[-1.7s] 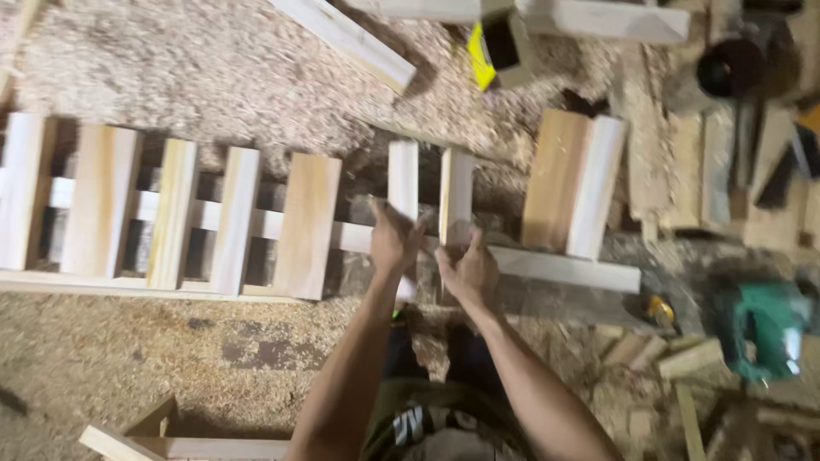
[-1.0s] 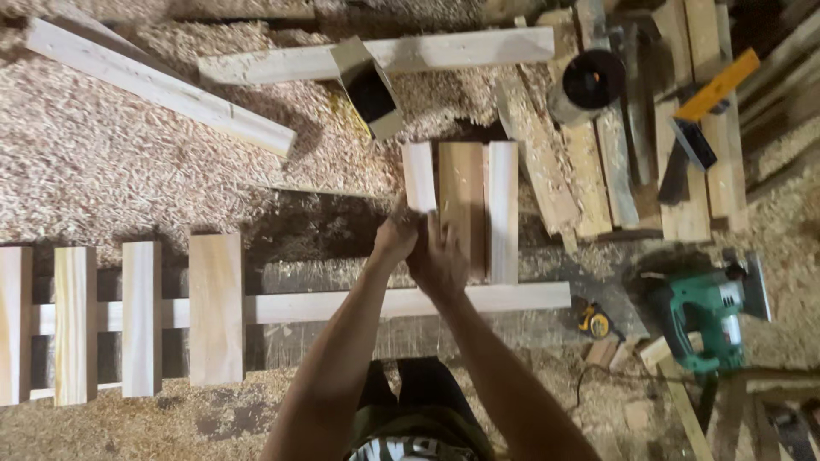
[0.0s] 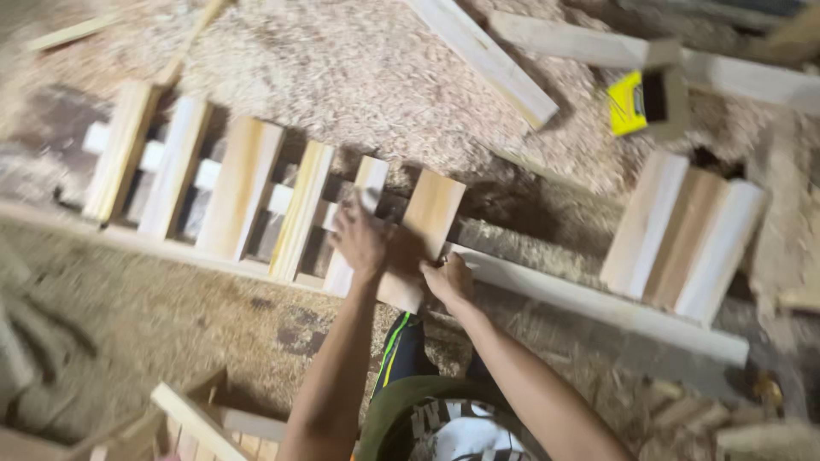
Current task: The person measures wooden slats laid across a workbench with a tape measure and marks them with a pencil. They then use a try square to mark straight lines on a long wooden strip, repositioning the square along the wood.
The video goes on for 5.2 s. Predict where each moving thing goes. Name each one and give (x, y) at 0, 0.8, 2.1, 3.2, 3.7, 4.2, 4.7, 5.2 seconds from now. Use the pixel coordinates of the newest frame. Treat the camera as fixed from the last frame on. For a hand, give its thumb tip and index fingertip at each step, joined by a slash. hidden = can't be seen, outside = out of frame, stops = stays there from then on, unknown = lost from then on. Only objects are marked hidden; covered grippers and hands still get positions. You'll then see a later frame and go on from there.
yellow pencil: hidden hidden (553, 237) hidden (548, 207) (377, 217) (454, 239) (526, 259)
wide tan wooden slat: (420, 239) (614, 214) (604, 216) stops
pale wooden slat: (355, 227) (493, 218) (565, 208) hidden hidden hidden hidden hidden
yellow-streaked wooden slat: (301, 211) (301, 211) (326, 193) (578, 201) (570, 187) (565, 201) stops
wide tan and white wooden slat: (240, 188) (240, 188) (240, 188) (240, 188) (237, 190) (285, 176) (513, 199) (530, 188)
left hand: (391, 222)/(355, 188) (504, 223)/(493, 186) (341, 195)/(312, 171) (564, 180)/(577, 160) (311, 171)/(262, 147) (307, 181)/(260, 150) (509, 182)/(503, 139) (523, 174)/(526, 126)
right hand: (417, 258)/(435, 263) (581, 236)/(586, 215) (511, 236)/(552, 218) (555, 212)/(576, 201) (527, 209)/(546, 196) (359, 214)/(369, 200) (505, 242)/(520, 231) (517, 251)/(522, 242)

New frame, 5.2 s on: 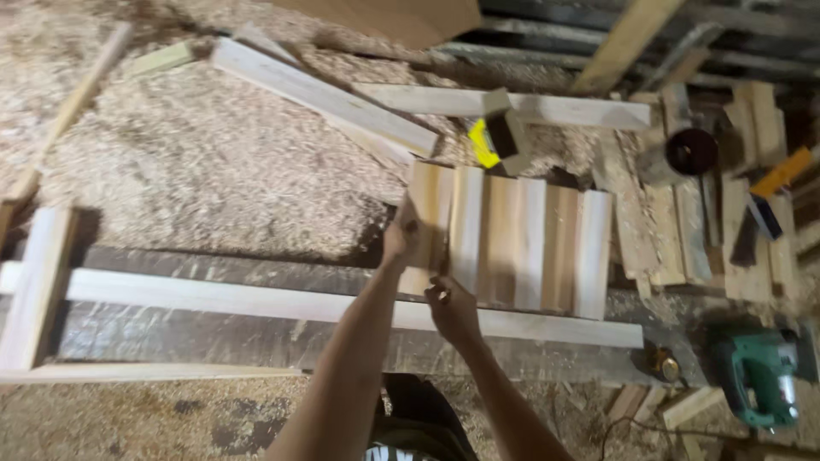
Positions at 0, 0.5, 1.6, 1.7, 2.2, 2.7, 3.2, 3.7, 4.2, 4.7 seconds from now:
yellow pencil: (441, 293) (394, 267) (322, 278) (344, 277) hidden hidden hidden hidden outside outside
long pale wooden strip: (307, 306) (307, 306) (307, 306) (307, 306) (307, 306) (307, 306) (307, 306) (352, 300) (362, 352) (396, 371)
pale wooden slat: (36, 289) (36, 289) (284, 260) (309, 257) (389, 228) (373, 212) (370, 225) stops
yellowish wooden slat: outside outside (6, 254) (32, 241) (368, 214) hidden hidden hidden hidden hidden
left hand: (419, 216)/(410, 175) (296, 223)/(265, 197) (37, 287)/outside (67, 278)/(14, 284) (365, 239)/(361, 227) (355, 237)/(348, 217) (411, 310)/(414, 271) (370, 330)/(385, 292) (436, 371)/(440, 333) outside/(527, 438)
right hand: (430, 288)/(435, 278) (371, 259)/(375, 251) (288, 298)/(323, 250) (310, 292)/(344, 246) (365, 260)/(400, 237) (368, 248)/(400, 228) (479, 325)/(480, 307) (566, 392)/(558, 377) (635, 459)/(627, 446) outside

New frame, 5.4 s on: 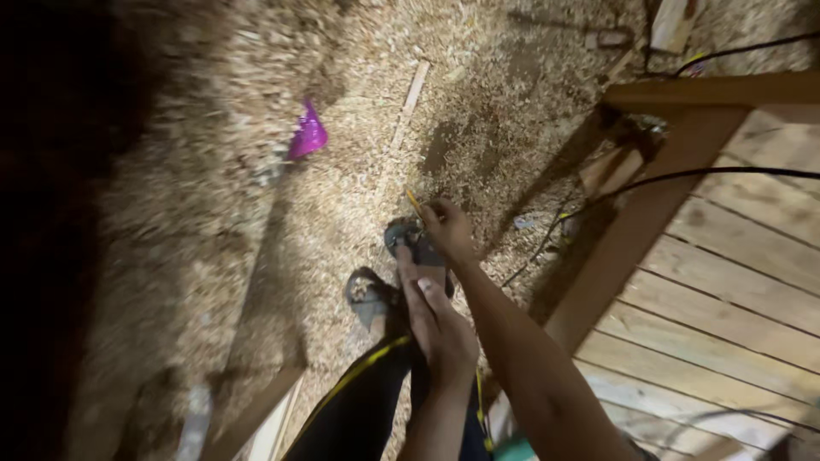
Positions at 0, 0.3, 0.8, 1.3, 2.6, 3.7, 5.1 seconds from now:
yellow pencil: (415, 202) (410, 199) (420, 245) hidden hidden hidden hidden
left hand: (426, 279)/(404, 247) (420, 281)/(396, 247) (409, 384)/(372, 336) unknown
right hand: (420, 206)/(422, 201) (405, 210)/(415, 202) (419, 261)/(425, 240) unknown

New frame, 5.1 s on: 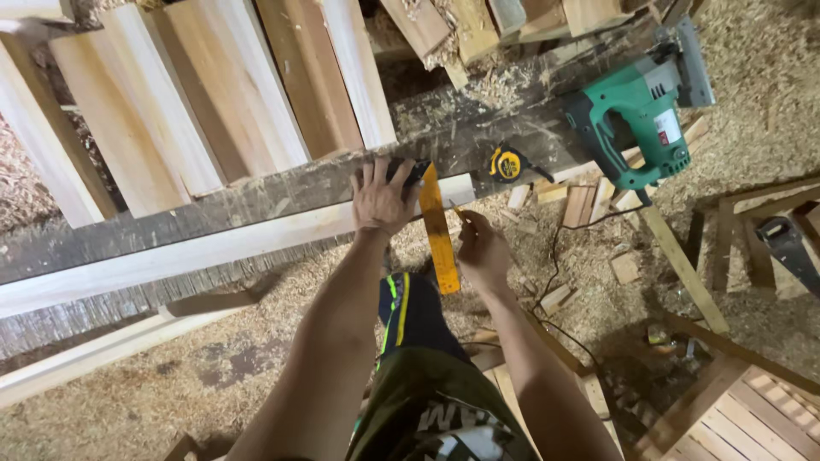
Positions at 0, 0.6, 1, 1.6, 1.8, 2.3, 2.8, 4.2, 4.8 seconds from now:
orange try square with black handle: (436, 220) (437, 223) (436, 221) (333, 247) (321, 250) (305, 257) (303, 259) (212, 287) (168, 289)
yellow pencil: (464, 219) (453, 217) (481, 213) (431, 248) (412, 261) (373, 248) (343, 246) (332, 314) (295, 310)
left hand: (421, 185)/(411, 160) (421, 184)/(412, 159) (428, 188)/(415, 155) (343, 202)/(333, 175) (330, 204)/(320, 178) (315, 211)/(307, 181) (317, 213)/(311, 182) (260, 239)/(246, 200) (220, 226)/(205, 199)
right hand: (469, 226)/(465, 214) (461, 223)/(456, 219) (487, 224)/(484, 222) (443, 257)/(430, 268) (419, 265)/(404, 262) (375, 252)/(365, 240) (345, 250)/(335, 238) (332, 313)/(331, 303) (280, 301)/(277, 293)

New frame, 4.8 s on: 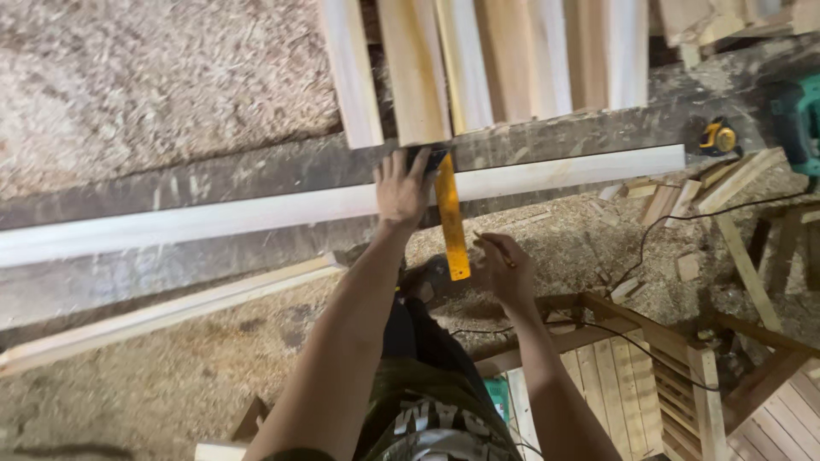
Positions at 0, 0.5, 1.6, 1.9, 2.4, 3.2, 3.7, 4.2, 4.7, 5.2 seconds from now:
orange try square with black handle: (450, 211) (466, 212) (458, 214) (460, 214) (460, 215) (447, 217) (413, 223) stops
yellow pencil: (500, 254) (508, 258) (497, 217) (495, 215) (490, 217) (491, 273) (451, 256) (451, 239) (440, 225) (434, 224)
left hand: (438, 169)/(426, 142) (452, 173)/(439, 145) (447, 174)/(432, 147) (448, 173)/(433, 149) (448, 173)/(434, 149) (438, 173)/(423, 147) (398, 186)/(386, 160) (390, 197)/(377, 163) (393, 180)/(380, 158) (392, 183)/(379, 158)
right hand: (485, 244)/(478, 238) (501, 250)/(494, 242) (493, 213)/(485, 201) (490, 212)/(481, 203) (486, 213)/(477, 204) (485, 265)/(479, 257) (447, 251)/(440, 240) (445, 234)/(438, 222) (436, 219)/(430, 208) (429, 217)/(421, 208)

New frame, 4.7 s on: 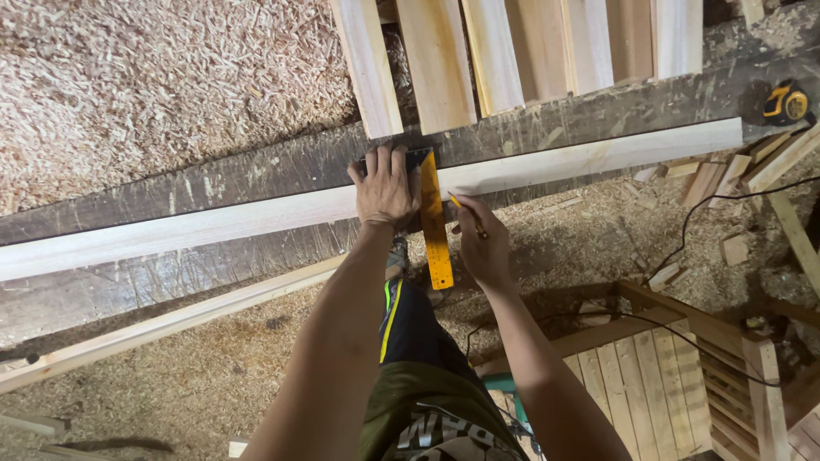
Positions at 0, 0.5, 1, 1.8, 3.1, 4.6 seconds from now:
orange try square with black handle: (433, 214) (433, 215) (438, 215) (366, 227) (381, 225) (309, 240)
yellow pencil: (468, 216) (461, 216) (479, 247) (413, 262) (410, 226) (342, 250)
left hand: (415, 170)/(400, 147) (414, 173)/(399, 147) (424, 187)/(405, 149) (349, 185)/(337, 153) (365, 181)/(353, 156) (291, 201)/(284, 167)
right hand: (463, 211)/(456, 199) (456, 209)/(447, 198) (474, 238)/(468, 229) (404, 256)/(398, 246) (401, 216)/(393, 211) (334, 244)/(333, 230)

